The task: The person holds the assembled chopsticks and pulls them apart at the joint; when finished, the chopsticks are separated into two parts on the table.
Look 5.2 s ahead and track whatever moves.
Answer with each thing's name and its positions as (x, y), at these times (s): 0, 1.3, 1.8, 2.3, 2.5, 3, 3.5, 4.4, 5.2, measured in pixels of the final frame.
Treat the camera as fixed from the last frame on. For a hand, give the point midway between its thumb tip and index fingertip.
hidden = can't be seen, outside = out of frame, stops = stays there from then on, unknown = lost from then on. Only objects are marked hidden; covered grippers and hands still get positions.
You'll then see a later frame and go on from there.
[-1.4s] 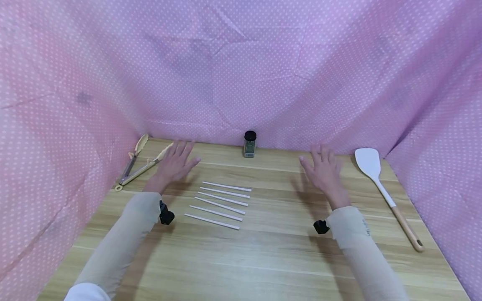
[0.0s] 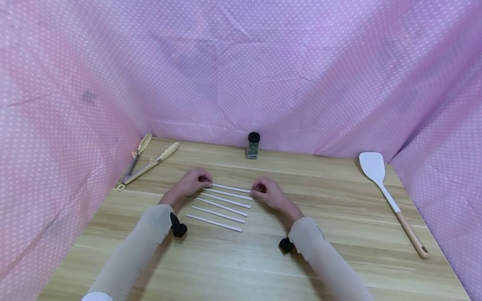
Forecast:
white chopstick tip half: (217, 186) (233, 178) (235, 178) (235, 179) (236, 177) (236, 172) (235, 171) (236, 171) (177, 158)
white chopstick handle half: (242, 190) (257, 178) (256, 179) (256, 180) (256, 179) (256, 176) (256, 175) (258, 173) (317, 172)
left hand: (209, 185) (228, 180) (234, 181) (238, 181) (239, 179) (238, 175) (238, 173) (236, 172) (179, 159)
right hand: (250, 192) (259, 180) (248, 181) (246, 182) (248, 181) (250, 177) (251, 176) (251, 175) (318, 173)

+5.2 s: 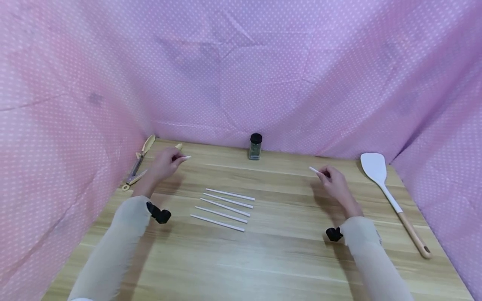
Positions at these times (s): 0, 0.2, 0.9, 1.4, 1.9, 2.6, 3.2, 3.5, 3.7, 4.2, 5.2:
white chopstick tip half: (181, 159) (201, 158) (260, 161) (271, 165) (276, 166) (277, 164) (277, 164) (273, 166) stops
white chopstick handle half: (319, 172) (317, 173) (308, 168) (300, 166) (295, 166) stops
left hand: (182, 160) (204, 159) (257, 165) (268, 167) (272, 169) (270, 168) (270, 167) (277, 165) (279, 169) (256, 173) (213, 189)
right hand: (319, 174) (318, 174) (306, 172) (296, 168) (292, 168) (295, 168) (296, 168) (293, 165) (291, 163) (284, 171) (250, 194)

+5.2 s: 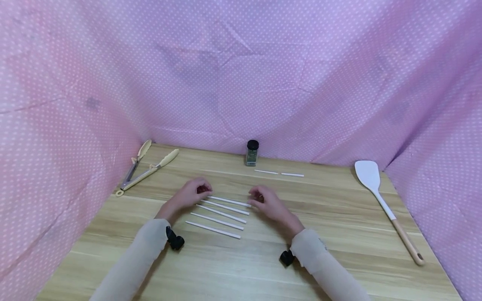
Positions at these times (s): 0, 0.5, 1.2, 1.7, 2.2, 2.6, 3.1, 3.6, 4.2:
white chopstick tip half: (215, 198) (216, 198) (228, 186) (234, 183) (237, 182) (238, 181) (238, 177) (170, 163) (215, 169)
white chopstick handle half: (238, 203) (240, 204) (251, 190) (255, 188) (256, 185) (258, 183) (259, 181) (319, 177) (311, 176)
left hand: (209, 195) (210, 199) (225, 188) (236, 186) (240, 185) (241, 183) (241, 180) (172, 165) (215, 170)
right hand: (247, 200) (245, 207) (253, 193) (246, 189) (247, 187) (250, 185) (252, 183) (317, 177) (312, 177)

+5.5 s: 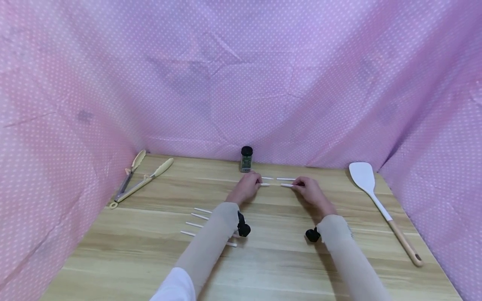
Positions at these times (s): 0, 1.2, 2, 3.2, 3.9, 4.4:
white chopstick tip half: (205, 211) (205, 211) (205, 211) (205, 211) (208, 210) (225, 201)
white chopstick handle half: (232, 218) (232, 218) (232, 218) (232, 218) (233, 215) (249, 203)
left hand: (259, 186) (263, 184) (259, 187) (202, 211) (204, 211) (222, 205)
right hand: (291, 188) (289, 186) (279, 188) (235, 220) (238, 219) (247, 205)

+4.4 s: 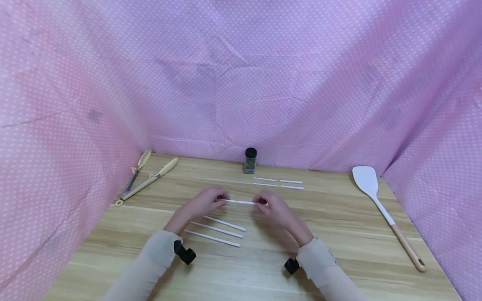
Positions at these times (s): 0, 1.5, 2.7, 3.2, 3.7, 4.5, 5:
white chopstick tip half: (230, 201) (233, 196) (236, 195) (236, 194) (176, 174) (221, 188) (249, 190)
white chopstick handle half: (253, 203) (254, 200) (258, 199) (259, 198) (315, 188) (307, 196) (302, 195)
left hand: (226, 204) (236, 200) (238, 198) (238, 198) (178, 176) (220, 188) (250, 193)
right hand: (251, 206) (249, 203) (254, 201) (255, 200) (314, 192) (310, 196) (304, 197)

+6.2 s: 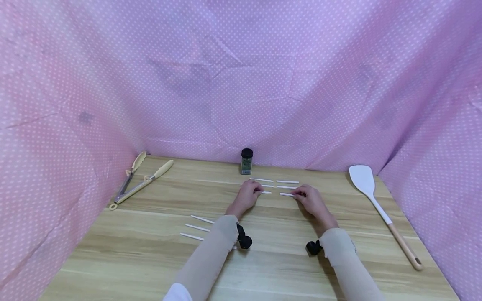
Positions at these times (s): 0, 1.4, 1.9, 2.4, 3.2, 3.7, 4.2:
white two-piece chopstick: (210, 222) (210, 222) (210, 222) (210, 222) (215, 227) (221, 221) (236, 211)
left hand: (261, 193) (252, 188) (227, 199) (204, 211) (199, 222) (201, 216) (221, 210)
right hand: (292, 196) (285, 193) (258, 207) (241, 223) (236, 235) (240, 224) (250, 211)

